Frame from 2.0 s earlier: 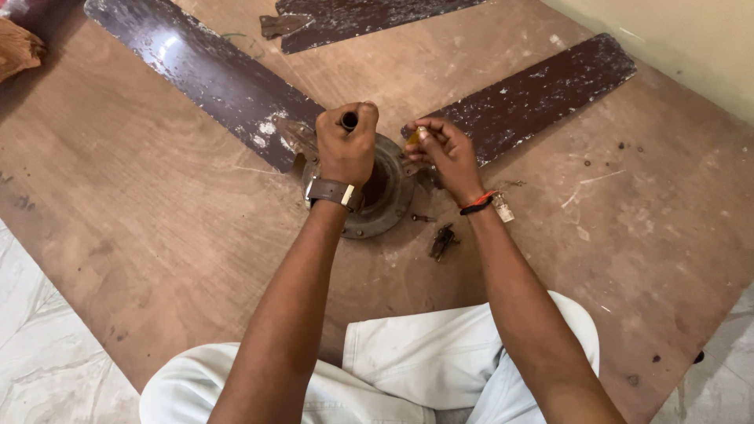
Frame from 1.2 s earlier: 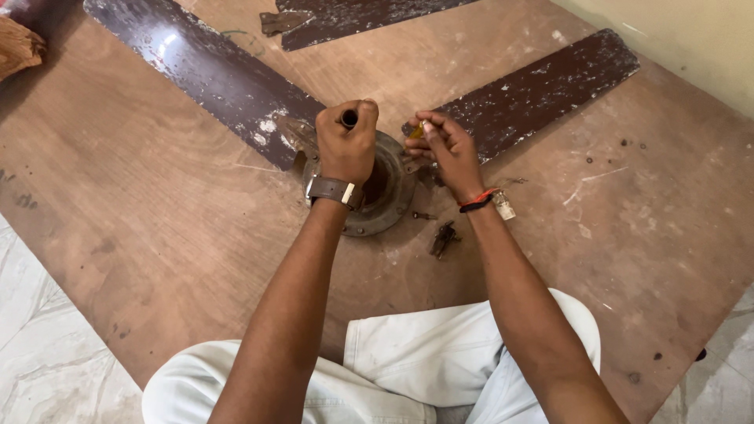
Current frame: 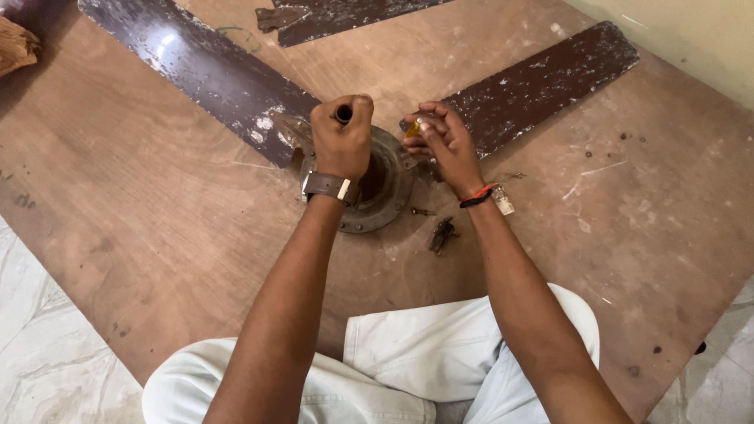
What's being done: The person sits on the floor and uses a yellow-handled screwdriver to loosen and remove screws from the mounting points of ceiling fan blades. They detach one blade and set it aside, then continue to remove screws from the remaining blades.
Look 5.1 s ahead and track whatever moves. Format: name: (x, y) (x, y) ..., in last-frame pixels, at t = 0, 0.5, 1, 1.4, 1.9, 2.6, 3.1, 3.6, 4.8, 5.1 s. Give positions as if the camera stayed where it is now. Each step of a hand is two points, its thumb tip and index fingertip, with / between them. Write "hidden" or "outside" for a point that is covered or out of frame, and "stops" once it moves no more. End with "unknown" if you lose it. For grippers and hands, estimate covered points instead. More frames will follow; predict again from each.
yellow-handled screwdriver: (412, 130) (412, 129) (411, 127) (416, 132) (409, 156) (432, 191) (487, 167) (501, 165) (428, 169) (428, 169)
brown fan blade: (527, 92) (527, 92) (527, 92) (527, 92) (527, 92) (527, 92) (519, 105) (547, 118) (538, 115) (538, 115)
right hand: (425, 126)/(423, 108) (422, 126)/(420, 112) (420, 126)/(418, 108) (428, 119)/(423, 103) (402, 157)/(403, 142) (426, 194)/(433, 188) (471, 152)/(474, 159) (484, 158)/(482, 165) (414, 167)/(412, 158) (411, 165)/(413, 161)

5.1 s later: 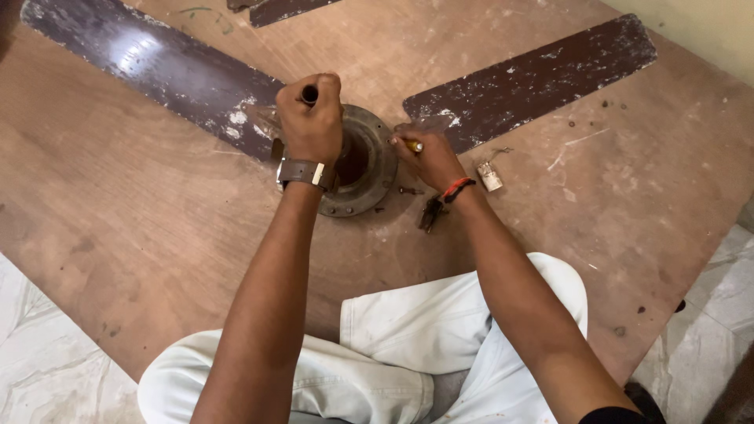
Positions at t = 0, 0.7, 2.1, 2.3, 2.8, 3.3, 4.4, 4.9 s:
yellow-handled screwdriver: (412, 145) (378, 201) (413, 132) (417, 133) (418, 141) (414, 142) (416, 147) (416, 149)
brown fan blade: (155, 68) (408, 33) (539, 103) stops
left hand: (327, 73)/(333, 112) (282, 71)/(296, 100) (340, 78)/(342, 109) (342, 78)/(341, 112) (351, 69)/(349, 104) (349, 69)/(350, 105) (357, 72)/(351, 106) (357, 71)/(349, 104)
right hand: (395, 141)/(397, 138) (362, 206)/(371, 206) (409, 127)/(410, 127) (413, 126)/(416, 128) (411, 136)/(417, 136) (406, 146)/(408, 139) (403, 156)/(407, 142) (409, 157)/(402, 145)

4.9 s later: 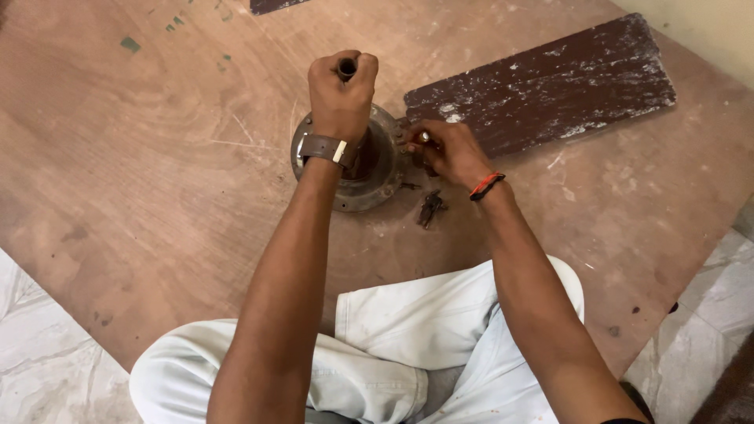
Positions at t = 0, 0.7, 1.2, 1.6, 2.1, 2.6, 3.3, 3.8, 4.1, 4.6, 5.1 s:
yellow-handled screwdriver: (421, 139) (399, 130) (407, 131) (415, 131) (410, 140) (412, 132) stops
right hand: (414, 147)/(407, 134) (397, 125)/(394, 132) (414, 109)/(417, 138) (419, 108)/(418, 105) (413, 131)/(403, 116) (416, 124)/(419, 102) (423, 118)/(413, 113) stops

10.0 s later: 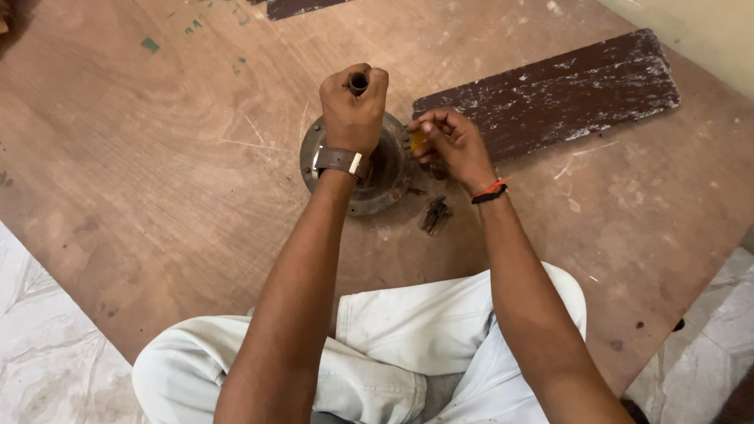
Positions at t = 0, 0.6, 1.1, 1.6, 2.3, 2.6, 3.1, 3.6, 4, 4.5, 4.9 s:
yellow-handled screwdriver: (418, 139) (418, 139) (415, 140) (440, 140) (423, 152) (417, 155) (419, 157) (425, 177) (444, 148) (428, 127) (427, 126)
small dark screw: hidden hidden hidden hidden hidden hidden hidden (414, 193) (408, 210) stops
right hand: (428, 123)/(422, 121) (426, 125)/(419, 118) (416, 132)/(414, 120) (416, 140)/(426, 137) (409, 157)/(413, 144) (410, 159)/(410, 147) (413, 160)/(412, 148) (416, 192)/(420, 184) (433, 119)/(424, 117) (429, 120)/(430, 111) (425, 121)/(427, 111)

